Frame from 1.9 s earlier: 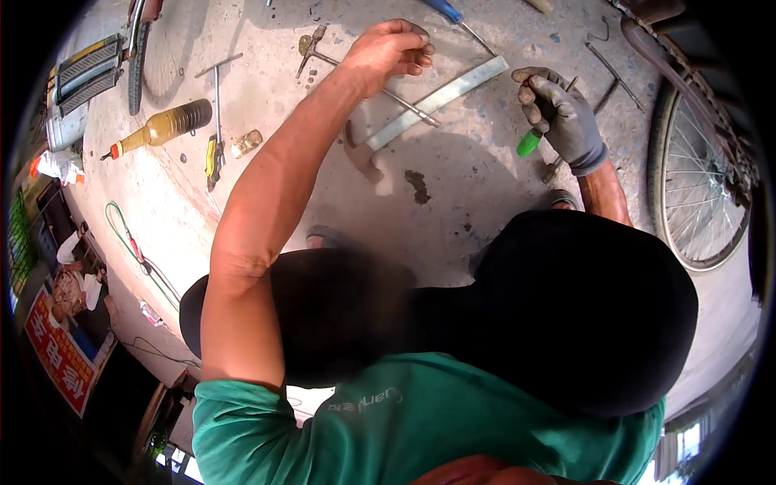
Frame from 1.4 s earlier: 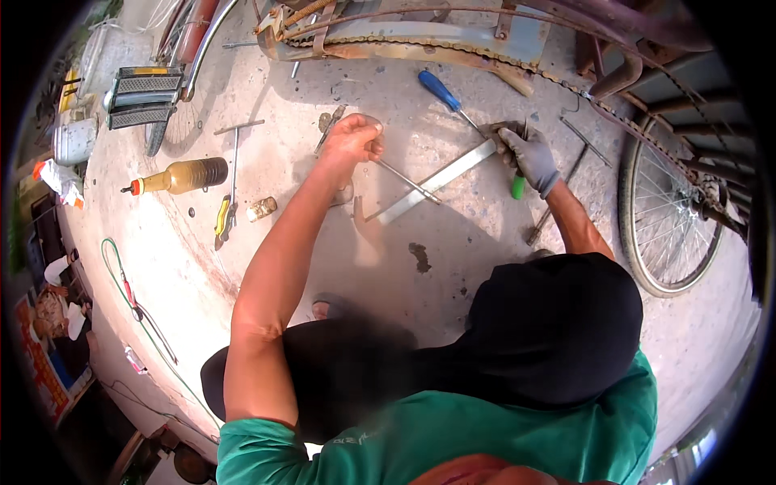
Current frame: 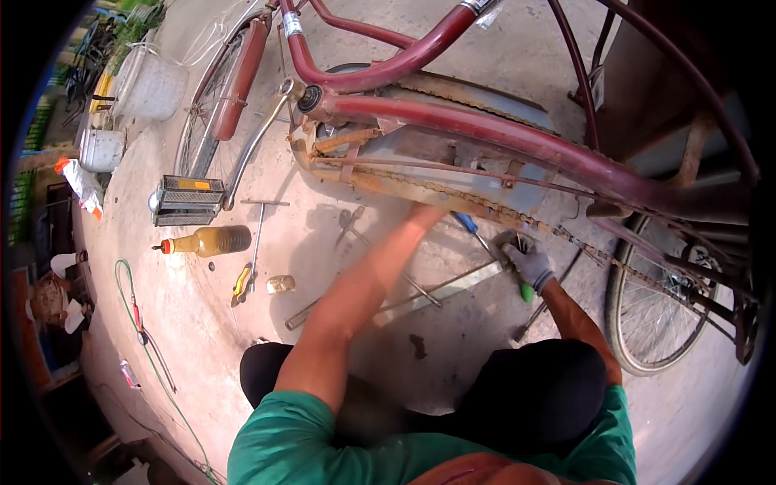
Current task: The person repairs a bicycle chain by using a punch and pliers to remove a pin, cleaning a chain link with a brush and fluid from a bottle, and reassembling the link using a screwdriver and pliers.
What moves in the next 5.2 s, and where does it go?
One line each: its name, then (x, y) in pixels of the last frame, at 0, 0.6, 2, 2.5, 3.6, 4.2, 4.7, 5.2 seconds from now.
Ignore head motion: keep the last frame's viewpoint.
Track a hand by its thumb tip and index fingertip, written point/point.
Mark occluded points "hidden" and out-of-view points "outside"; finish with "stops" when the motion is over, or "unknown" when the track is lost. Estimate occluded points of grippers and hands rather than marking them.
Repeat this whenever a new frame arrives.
green-handled screwdriver: (525, 281) (527, 272) (382, 347) (405, 328) (386, 309) (385, 307) (397, 300) (395, 301)
small rusty bolt: hidden hidden (348, 318) (365, 308) (348, 279) (349, 282) (362, 267) (356, 270)
left hand: (459, 176)/(457, 166) (436, 257)/(438, 252) (340, 319)/(344, 312) (346, 252)/(345, 243) (341, 290)/(340, 278) (336, 287)/(337, 278) (338, 261)/(339, 256) (341, 268)/(341, 261)
right hand: (505, 247)/(503, 244) (516, 236)/(511, 237) (345, 320)/(351, 329) (365, 306)/(368, 307) (352, 279)/(353, 277) (352, 277)/(353, 274) (367, 266)/(362, 265) (359, 271)/(358, 267)

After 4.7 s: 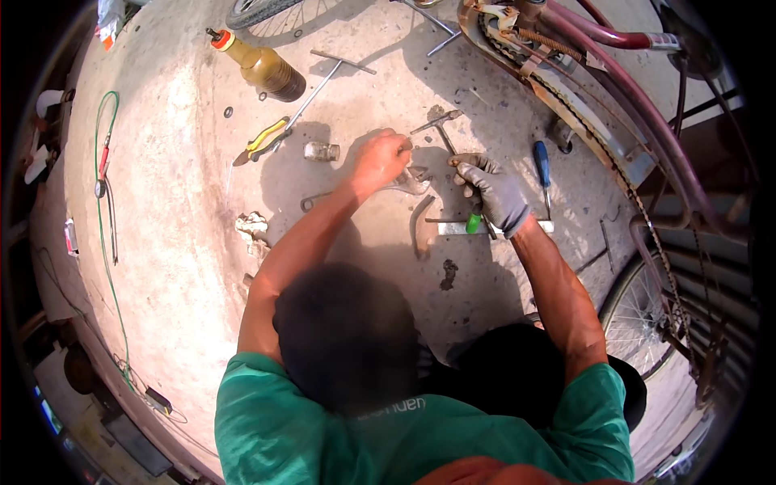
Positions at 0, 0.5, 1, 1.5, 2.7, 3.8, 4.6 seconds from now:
green-handled screwdriver: (475, 212) (476, 212) (469, 212) (474, 216) (468, 221) stops
small rusty bolt: (453, 164) (448, 163) (433, 160) (432, 164) (428, 168) stops
left hand: (406, 152)/(407, 148) (421, 156)/(423, 150) (423, 165)/(427, 158) (421, 170)/(425, 162) (418, 174)/(420, 166) (416, 179)/(416, 171) (412, 176)/(415, 168)
right hand: (462, 164)/(451, 163) (456, 165)/(447, 162) (440, 166)/(438, 166) (439, 167)/(435, 173) (435, 170)/(435, 184) (433, 171)/(428, 178) (433, 169)/(427, 179)

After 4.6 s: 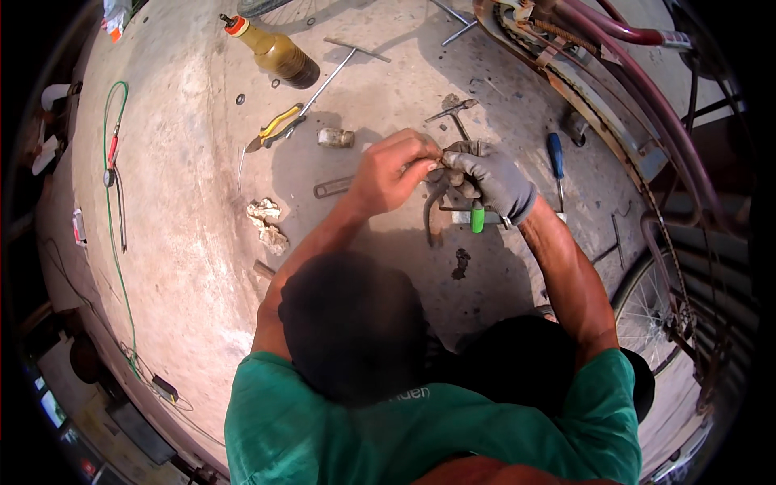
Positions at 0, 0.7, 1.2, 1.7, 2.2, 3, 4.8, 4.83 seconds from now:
green-handled screwdriver: (478, 209) (472, 201) (473, 202) (474, 211) (457, 241) (436, 205) (445, 173) (444, 173)
small rusty bolt: (440, 159) (438, 150) (429, 158) (422, 161) hidden hidden (392, 153) (392, 154)
left hand: (427, 162)/(431, 154) (426, 157)/(431, 147) (421, 160)/(425, 151) (401, 150)/(411, 151) (381, 149)/(392, 147) (371, 154)/(375, 153) (382, 154)/(388, 147) (382, 154)/(389, 148)
right hand: (449, 155)/(442, 166) (446, 151)/(441, 158) (436, 158)/(434, 163) (435, 161)/(427, 167) (437, 209)/(427, 219) (439, 222)/(427, 202) (455, 186)/(433, 158) (455, 186)/(434, 157)

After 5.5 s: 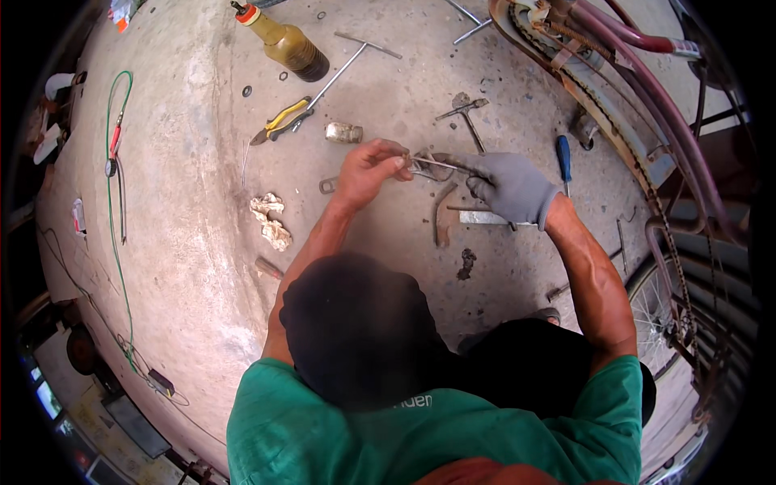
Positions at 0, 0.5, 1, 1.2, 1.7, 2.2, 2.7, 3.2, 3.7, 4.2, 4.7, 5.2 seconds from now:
green-handled screwdriver: (467, 171) (465, 170) (467, 169) (469, 167) (468, 167) (467, 182) (466, 174) (465, 180) (462, 174) (455, 183) stops
right hand: (478, 187)/(460, 168) (473, 175)/(468, 168) (474, 180)/(473, 166) (477, 177)/(476, 161) (475, 176)/(473, 163) (476, 184)/(471, 189) (473, 181)/(469, 182) (472, 186)/(471, 191) (467, 186)/(468, 167) (462, 183)/(456, 195) (460, 179)/(453, 187) (459, 192)/(458, 176)

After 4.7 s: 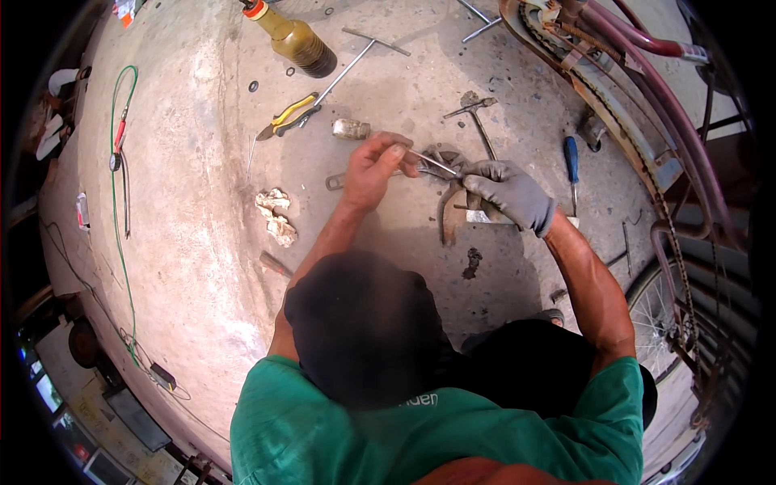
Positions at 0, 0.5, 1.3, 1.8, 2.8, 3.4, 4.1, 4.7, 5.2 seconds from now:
green-handled screwdriver: (461, 177) (460, 180) (455, 182) (461, 198) (477, 162) (473, 142) (501, 129) (496, 123) (500, 122)
oil bottle with orange cap: (295, 41) (295, 41) (295, 41) (295, 41) (295, 41) (295, 41) (299, 37) (338, 122) (344, 133)
small rusty bolt: (405, 149) (407, 157) (404, 154) (413, 151) (428, 163) (446, 153) (479, 125) (470, 124) (471, 129)
left hand: (398, 148)/(409, 147) (400, 153)/(404, 161) (394, 152)/(405, 150) (405, 165)/(414, 145) (423, 173)/(422, 158) (401, 154)/(397, 123) (322, 50)/(297, 39) (302, 162)/(297, 101) (281, 170)/(290, 110)
right hand: (468, 179)/(460, 186) (467, 191)/(466, 175) (460, 184)/(457, 192) (469, 185)/(454, 211) (465, 170)/(444, 183) (454, 154)/(439, 156) (489, 127)/(472, 131) (481, 127)/(464, 127) (483, 131)/(467, 126)

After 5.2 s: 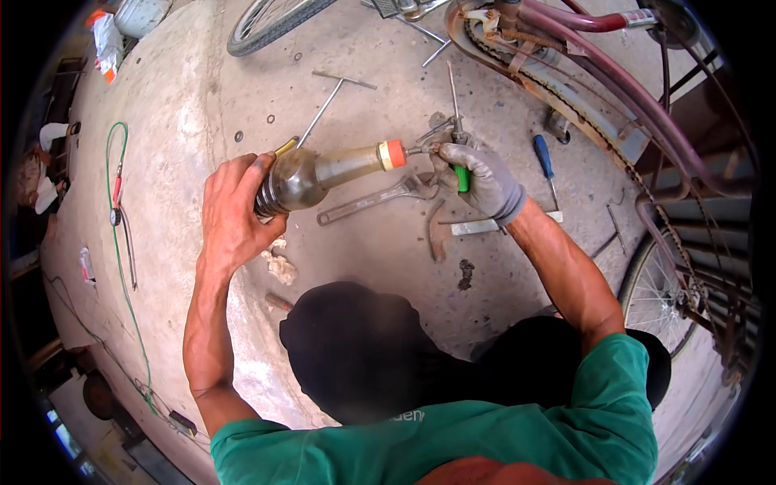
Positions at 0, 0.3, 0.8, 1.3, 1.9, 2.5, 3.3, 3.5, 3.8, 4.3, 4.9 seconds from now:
green-handled screwdriver: (460, 136) (455, 137) (455, 139) (456, 139) (445, 141) (432, 146) (423, 164) (421, 165) (422, 162) (416, 163) (421, 157)
oil bottle with orange cap: (318, 172) (320, 175) (320, 177) (327, 174) (236, 195) (234, 209) stops
small rusty bolt: (434, 148) (431, 151) (429, 154) (432, 149) (427, 152) (416, 160) (402, 188) (399, 191) (394, 191) stops
left hand: (272, 211)/(272, 157) (271, 212)/(273, 158) (270, 216)/(273, 162) (285, 216)/(283, 163) (267, 211)/(243, 192) (271, 225)/(259, 221) (394, 196)/(392, 183) (392, 199)/(389, 188) (389, 199)/(381, 196) (388, 200)/(379, 185) (386, 197)/(379, 188)
right hand: (445, 148)/(431, 146) (439, 151)/(426, 151) (436, 157)/(426, 154) (438, 152)/(427, 150) (433, 151)/(420, 154) (423, 157)/(411, 165) (409, 182)/(401, 193) (405, 185)/(399, 196) (399, 188)/(393, 195) (405, 181)/(392, 190) (401, 183)/(394, 187)

